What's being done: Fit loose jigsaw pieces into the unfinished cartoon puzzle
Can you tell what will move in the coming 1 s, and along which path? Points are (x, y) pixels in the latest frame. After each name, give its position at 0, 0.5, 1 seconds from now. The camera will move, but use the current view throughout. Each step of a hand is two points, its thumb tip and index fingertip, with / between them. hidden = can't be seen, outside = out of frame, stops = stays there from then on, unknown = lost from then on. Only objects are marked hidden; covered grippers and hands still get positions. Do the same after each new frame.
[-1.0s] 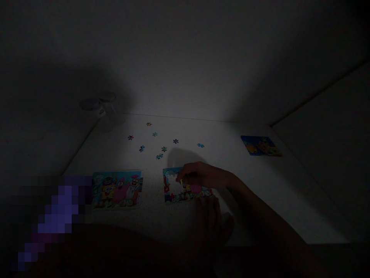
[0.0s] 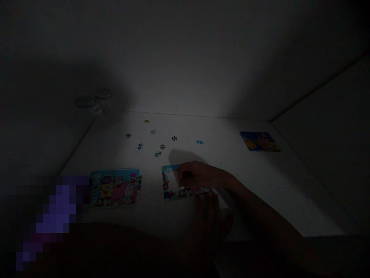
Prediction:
right hand: (182, 187)/(181, 185) (182, 184)/(181, 184) (179, 177)/(185, 183)

